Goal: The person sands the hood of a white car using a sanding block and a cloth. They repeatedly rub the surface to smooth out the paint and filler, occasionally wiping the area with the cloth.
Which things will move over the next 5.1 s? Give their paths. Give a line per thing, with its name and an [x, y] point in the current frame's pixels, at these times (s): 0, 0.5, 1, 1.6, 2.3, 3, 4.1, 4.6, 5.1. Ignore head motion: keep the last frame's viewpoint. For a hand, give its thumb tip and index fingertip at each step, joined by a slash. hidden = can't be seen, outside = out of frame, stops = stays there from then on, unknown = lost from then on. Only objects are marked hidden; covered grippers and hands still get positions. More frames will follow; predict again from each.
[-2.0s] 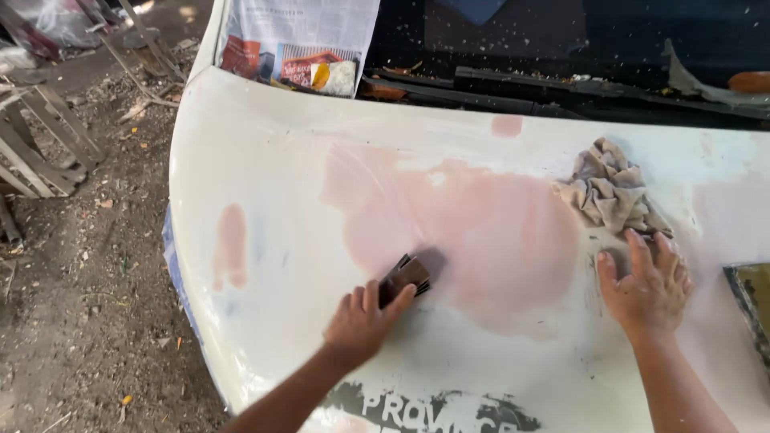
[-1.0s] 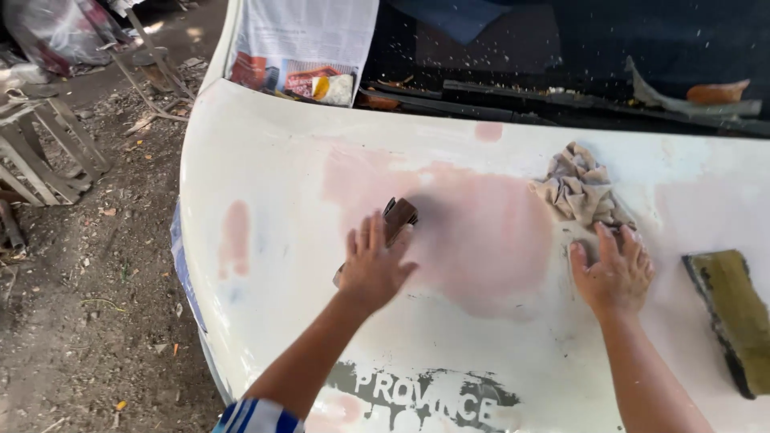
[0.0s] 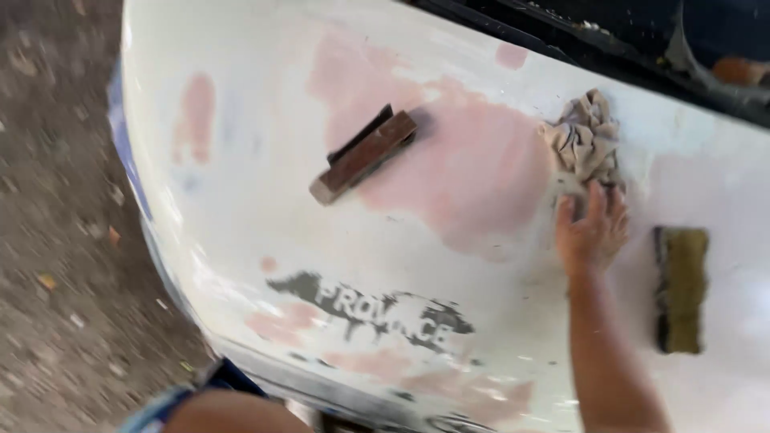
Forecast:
brown sanding block: [365, 153] [365, 153] [365, 153] [371, 144] [361, 151] [368, 158] [361, 175] [355, 132] [339, 106]
crumpled beige cloth: [586, 142] [586, 142] [586, 142] [586, 142] [529, 126] [583, 162] [573, 177] stops
left hand: [403, 325]/[422, 298] outside/[504, 369] outside [376, 193]/[337, 138] [357, 183]/[325, 142] [362, 196]/[342, 162] [236, 175]/[197, 142] [251, 171]/[196, 143] [251, 166]/[193, 137]
right hand: [568, 201]/[595, 181] [573, 196]/[602, 177] [582, 211]/[602, 187] [573, 196]/[628, 176] [502, 123]/[523, 114] [541, 151]/[613, 132] [358, 199]/[372, 154] [357, 160]/[361, 117] [341, 132]/[339, 87]

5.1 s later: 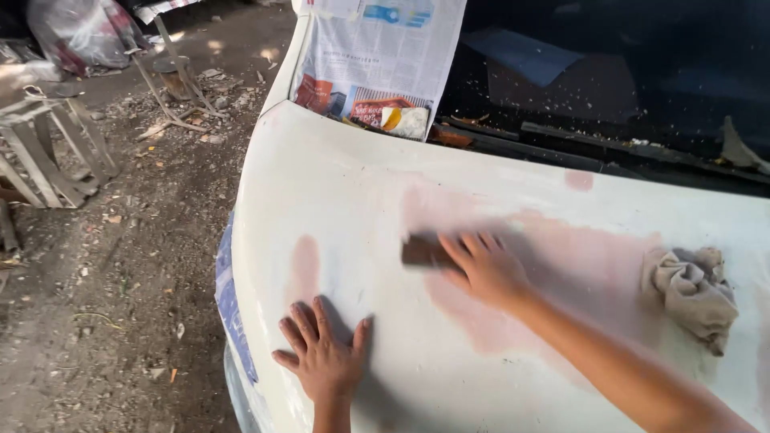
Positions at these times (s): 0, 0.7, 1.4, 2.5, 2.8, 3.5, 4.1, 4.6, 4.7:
brown sanding block: [444, 254] [434, 228] [422, 197] [450, 208] [480, 234] [435, 183] [452, 199] [390, 183] [433, 188]
right hand: [448, 276]/[443, 238] [437, 250]/[434, 215] [426, 221]/[427, 189] [451, 225]/[456, 193] [479, 253]/[488, 220] [439, 204]/[454, 176] [449, 216]/[463, 186] [389, 198]/[411, 178] [426, 203]/[445, 182]

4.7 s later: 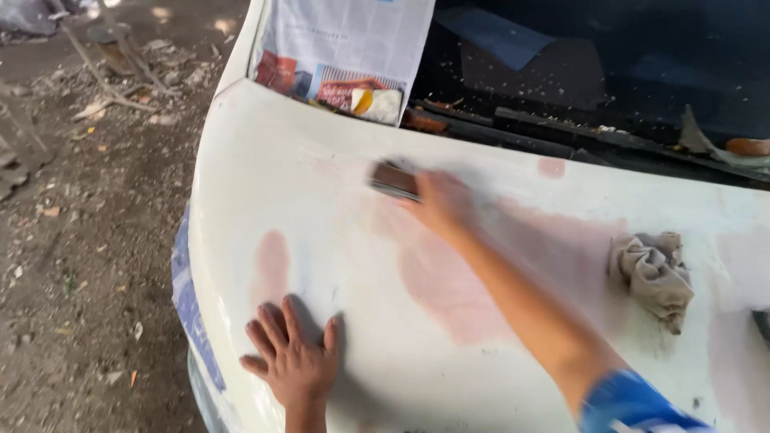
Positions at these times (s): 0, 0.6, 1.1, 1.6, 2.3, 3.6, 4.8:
brown sanding block: [408, 186] [456, 253] [463, 250] [474, 259] [489, 257] [411, 190] [461, 220]
right hand: [401, 203]/[420, 181] [456, 272]/[465, 238] [463, 272]/[474, 238] [477, 275]/[480, 238] [488, 276]/[495, 239] [411, 209]/[431, 189] [460, 237]/[467, 204]

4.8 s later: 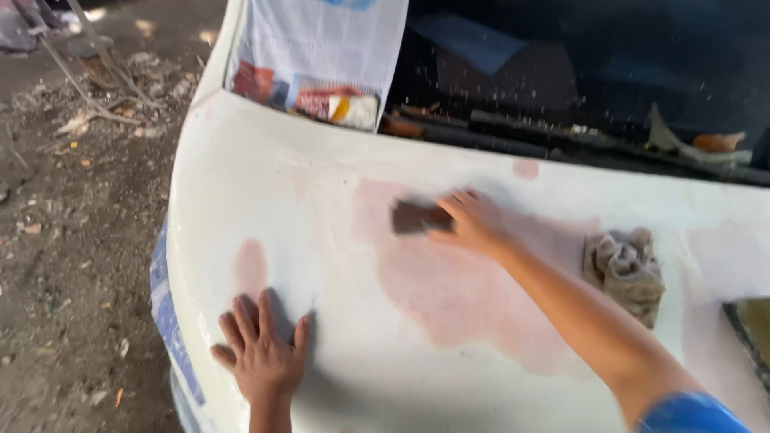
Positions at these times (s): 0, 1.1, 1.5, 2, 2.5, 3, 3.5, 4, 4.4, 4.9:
brown sanding block: [433, 219] [433, 235] [403, 188] [414, 196] [431, 195] [428, 235] [447, 244] [485, 363] [531, 412] outside
left hand: [304, 323]/[259, 297] [302, 321]/[256, 294] [302, 319]/[256, 295] [305, 321]/[260, 295] [304, 318]/[258, 292] [306, 316]/[260, 293] [306, 321]/[261, 295] [304, 322]/[256, 296] [401, 413]/[393, 396] outside
right hand: [432, 236]/[439, 203] [435, 251]/[438, 217] [402, 211]/[415, 184] [410, 217]/[424, 191] [427, 211]/[445, 187] [432, 251]/[435, 222] [448, 266]/[453, 230] [479, 385]/[487, 340] outside/[562, 387] outside

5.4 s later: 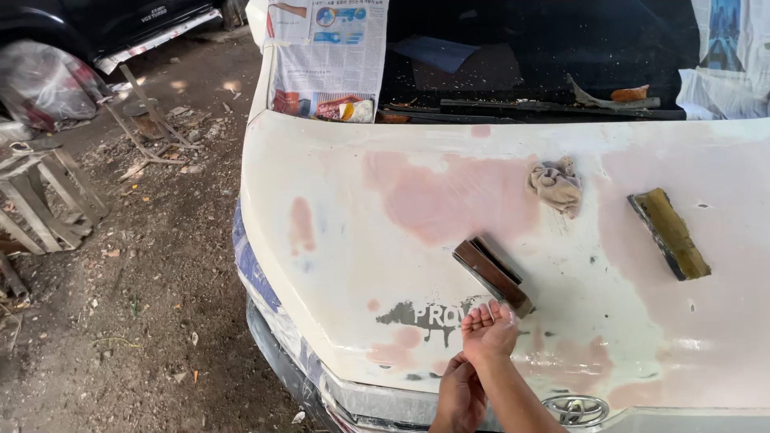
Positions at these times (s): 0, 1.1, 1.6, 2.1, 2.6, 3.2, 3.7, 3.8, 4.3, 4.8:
brown sanding block: [493, 275] [493, 275] [493, 275] [493, 275] [493, 275] [490, 279] [433, 238] [455, 270] [444, 254] [455, 246]
crumpled beige cloth: [556, 185] [556, 185] [556, 185] [556, 185] [556, 185] [556, 185] [556, 185] [556, 185] [549, 184] [489, 188]
left hand: [472, 359]/[471, 353] [503, 363]/[501, 352] [497, 360]/[494, 350] [478, 358]/[478, 351] [500, 315]/[481, 310] [537, 280]/[518, 237] [458, 225]/[443, 199] [466, 257]/[466, 231] [465, 241]/[452, 215] [478, 237]/[474, 209]
right hand: [505, 305]/[491, 304] [528, 302]/[514, 303] [524, 302]/[510, 303] [505, 304]/[490, 306] [588, 297]/[575, 290] [585, 263]/[601, 241] [564, 223]/[587, 190] [550, 204]/[577, 165] [534, 194]/[548, 184] [488, 192]/[493, 171]

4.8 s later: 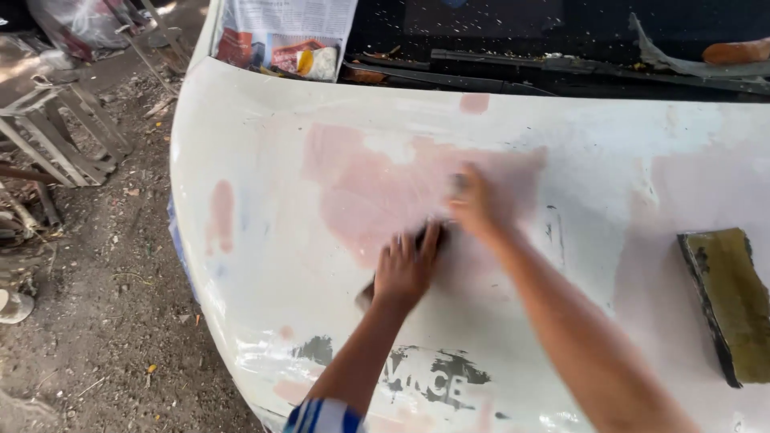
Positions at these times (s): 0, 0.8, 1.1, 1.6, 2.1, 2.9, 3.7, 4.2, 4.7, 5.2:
brown sanding block: [403, 265] [321, 220] [322, 247] [337, 216] [344, 192] [393, 216] [371, 253] [336, 227] [309, 182] [290, 176]
crumpled beige cloth: [464, 190] [563, 222] [561, 221] [554, 238] [516, 281] [516, 280] [519, 279] [519, 282] [520, 283] [525, 284]
left hand: [432, 259]/[429, 221] [346, 208]/[321, 178] [349, 235]/[332, 204] [363, 206]/[345, 172] [368, 182]/[348, 151] [418, 214]/[411, 178] [403, 246]/[396, 208] [357, 212]/[344, 180] [333, 172]/[312, 142] [313, 158]/[288, 133]
right hand: [455, 199]/[465, 170] [543, 242]/[569, 212] [547, 238]/[569, 213] [542, 256]/[563, 234] [509, 301]/[523, 274] [509, 307]/[519, 278] [509, 301]/[520, 273] [510, 305]/[522, 275] stops

